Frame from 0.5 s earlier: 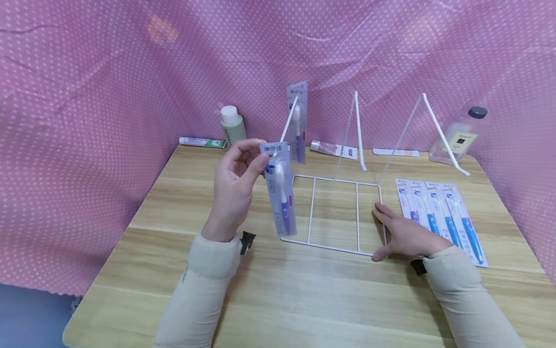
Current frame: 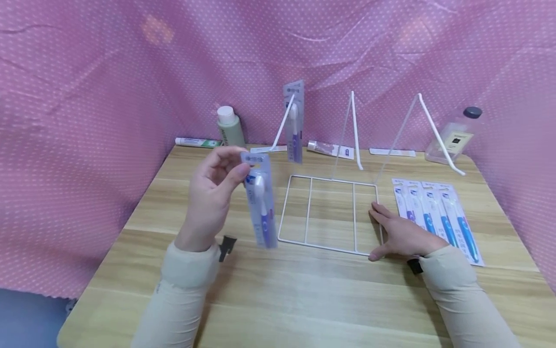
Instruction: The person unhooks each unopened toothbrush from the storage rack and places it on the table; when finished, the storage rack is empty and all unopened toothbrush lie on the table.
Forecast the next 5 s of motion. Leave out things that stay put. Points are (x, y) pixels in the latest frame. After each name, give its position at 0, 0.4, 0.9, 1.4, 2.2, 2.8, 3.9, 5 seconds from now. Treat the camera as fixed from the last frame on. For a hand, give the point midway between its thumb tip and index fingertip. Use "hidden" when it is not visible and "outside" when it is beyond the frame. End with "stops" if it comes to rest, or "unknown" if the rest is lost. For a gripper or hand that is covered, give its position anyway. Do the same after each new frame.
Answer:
packaged purple toothbrush: (261, 200) (249, 199) (253, 203) (251, 209) stops
packaged purple toothbrush: (294, 124) (294, 124) (294, 124) (294, 124) (294, 124) (293, 124) (288, 150) (272, 187)
left hand: (246, 158) (243, 154) (251, 163) (250, 175) (257, 153) (280, 96) (276, 113) (260, 146)

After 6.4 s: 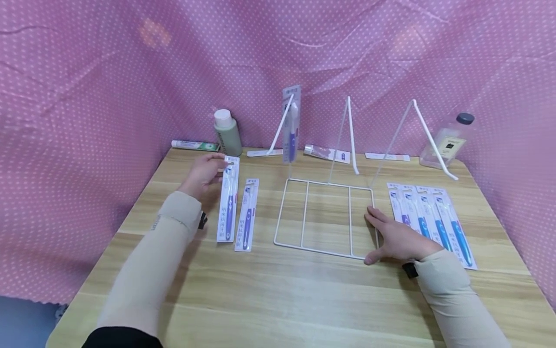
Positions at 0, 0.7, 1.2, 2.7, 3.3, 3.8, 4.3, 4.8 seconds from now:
packaged purple toothbrush: (228, 199) (231, 212) stops
packaged purple toothbrush: (291, 125) (291, 125) (291, 125) (291, 125) (290, 133) (281, 153) (272, 176) (260, 192)
left hand: (225, 162) (232, 182) (231, 182) (281, 91) (279, 103) (271, 123) (263, 142) (252, 151)

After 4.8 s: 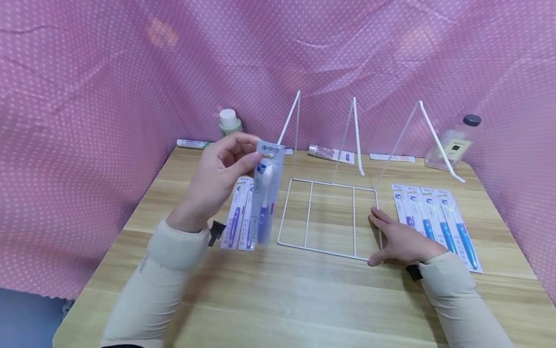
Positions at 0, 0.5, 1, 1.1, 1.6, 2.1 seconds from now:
packaged purple toothbrush: (266, 192) (220, 177) (207, 184) (208, 187) (214, 204) (219, 210)
left hand: (258, 152) (210, 131) (198, 143) (201, 147) (216, 168) (224, 178)

